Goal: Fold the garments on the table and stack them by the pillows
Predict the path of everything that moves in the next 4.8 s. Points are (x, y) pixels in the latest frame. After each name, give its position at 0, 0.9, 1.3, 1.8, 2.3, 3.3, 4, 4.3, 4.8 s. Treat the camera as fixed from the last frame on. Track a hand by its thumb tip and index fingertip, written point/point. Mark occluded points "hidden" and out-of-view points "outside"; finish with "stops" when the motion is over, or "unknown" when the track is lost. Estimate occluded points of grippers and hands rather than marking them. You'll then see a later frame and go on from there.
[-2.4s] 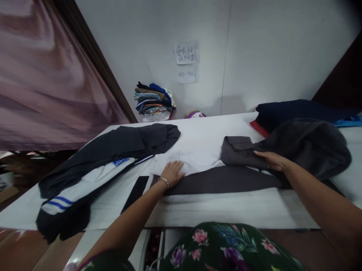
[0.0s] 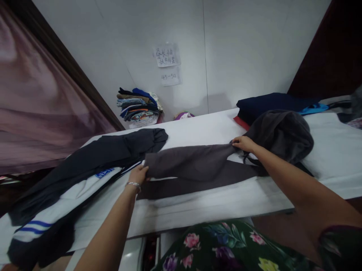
white and dark gray printed hoodie: (218, 164) (218, 168) (214, 168) (222, 164) (216, 164) (208, 162) (205, 167) (203, 169) (206, 167)
right hand: (233, 144)/(231, 144) (209, 156)/(206, 149) unknown

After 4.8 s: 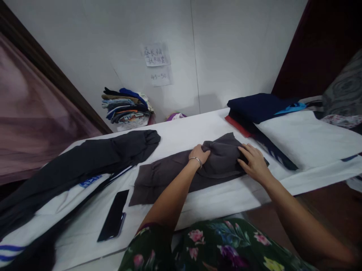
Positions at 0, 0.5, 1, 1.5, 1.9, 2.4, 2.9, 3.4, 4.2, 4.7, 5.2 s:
white and dark gray printed hoodie: (201, 167) (200, 167) (201, 167) (200, 166) (200, 166) (197, 167) (197, 168) (193, 168) stops
left hand: (208, 151)/(204, 148) (199, 151)/(197, 153) (196, 148)/(198, 156) (196, 148)/(201, 148) (196, 152)/(195, 144) (209, 158)/(205, 150) (208, 157)/(204, 150) (205, 157)/(201, 149) (203, 157)/(198, 151) stops
right hand: (239, 159)/(237, 148) (234, 168)/(230, 158) (212, 172)/(208, 160) (213, 170)/(209, 160) (211, 175)/(206, 167) (233, 166)/(231, 156) (239, 163)/(239, 154) (215, 146)/(217, 140) (202, 154)/(203, 147) (216, 157)/(216, 148) (246, 162)/(243, 158)

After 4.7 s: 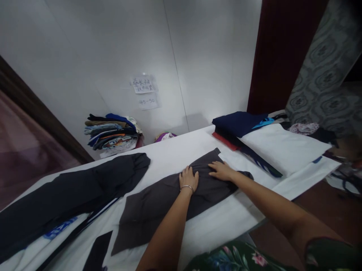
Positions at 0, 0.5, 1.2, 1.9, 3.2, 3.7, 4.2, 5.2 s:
white and dark gray printed hoodie: (187, 192) (188, 193) (189, 188) (191, 189) (198, 191) (194, 193) (196, 190) (196, 190)
left hand: (196, 173)/(192, 168) (197, 173)/(192, 168) (199, 171)/(194, 165) (212, 190)/(208, 182) (211, 195)/(210, 189) (169, 197)/(164, 189) unknown
right hand: (210, 174)/(209, 165) (238, 176)/(236, 172) (248, 181)/(246, 175) (246, 182)/(243, 174) (229, 187)/(222, 174) (224, 183)/(219, 177) (192, 190)/(189, 179) (188, 197)/(184, 185)

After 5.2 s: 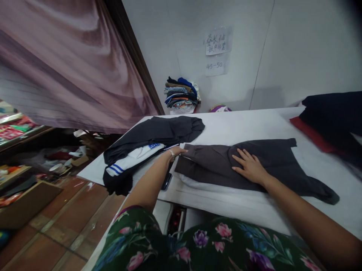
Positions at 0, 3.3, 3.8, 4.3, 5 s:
white and dark gray printed hoodie: (243, 166) (273, 161) (270, 167) (267, 169) (266, 168)
left hand: (191, 151)/(188, 150) (296, 167)/(279, 151) (289, 162)/(278, 149) (268, 154)/(257, 143) (266, 146)/(255, 137)

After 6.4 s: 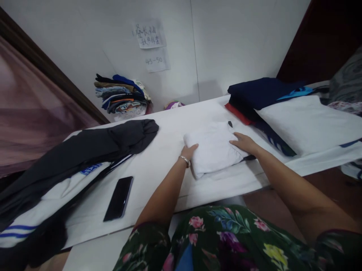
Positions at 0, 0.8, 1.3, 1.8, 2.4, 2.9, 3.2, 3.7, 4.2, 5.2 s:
white and dark gray printed hoodie: (215, 149) (194, 151) (196, 150) (194, 151) (194, 153) (198, 152) stops
left hand: (197, 143)/(191, 144) (175, 168)/(169, 161) (172, 174)/(173, 170) (173, 177)/(174, 172) (166, 138)/(169, 138) (176, 134)/(174, 139) (175, 135)/(174, 137) (194, 146)/(191, 139) (192, 145)/(190, 138) (169, 162)/(174, 150)
right hand: (230, 142)/(233, 134) (214, 159)/(211, 147) (217, 162)/(206, 158) (218, 163)/(207, 157) (205, 136)/(202, 129) (205, 128)/(208, 127) (205, 129)/(208, 126) (194, 133)/(195, 125) (197, 135)/(199, 130) (229, 151)/(219, 143)

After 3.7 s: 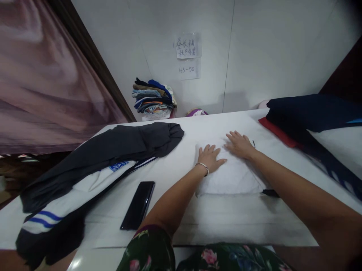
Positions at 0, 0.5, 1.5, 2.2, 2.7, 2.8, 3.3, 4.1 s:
white and dark gray printed hoodie: (229, 169) (227, 167) (229, 167) (232, 167) (231, 161) (230, 166) (229, 168) (228, 169)
left hand: (227, 160)/(221, 151) (224, 158)/(220, 150) (195, 172)/(203, 160) (201, 165)/(204, 153) (199, 148)/(201, 152) (198, 154)/(198, 159) (221, 161)/(211, 151) (220, 164)/(211, 152)
right hand: (227, 145)/(227, 136) (228, 147)/(229, 142) (270, 175)/(257, 162) (259, 164)/(252, 152) (253, 137)/(249, 147) (248, 145)/(247, 154) (234, 155)/(232, 144) (232, 145)/(233, 140)

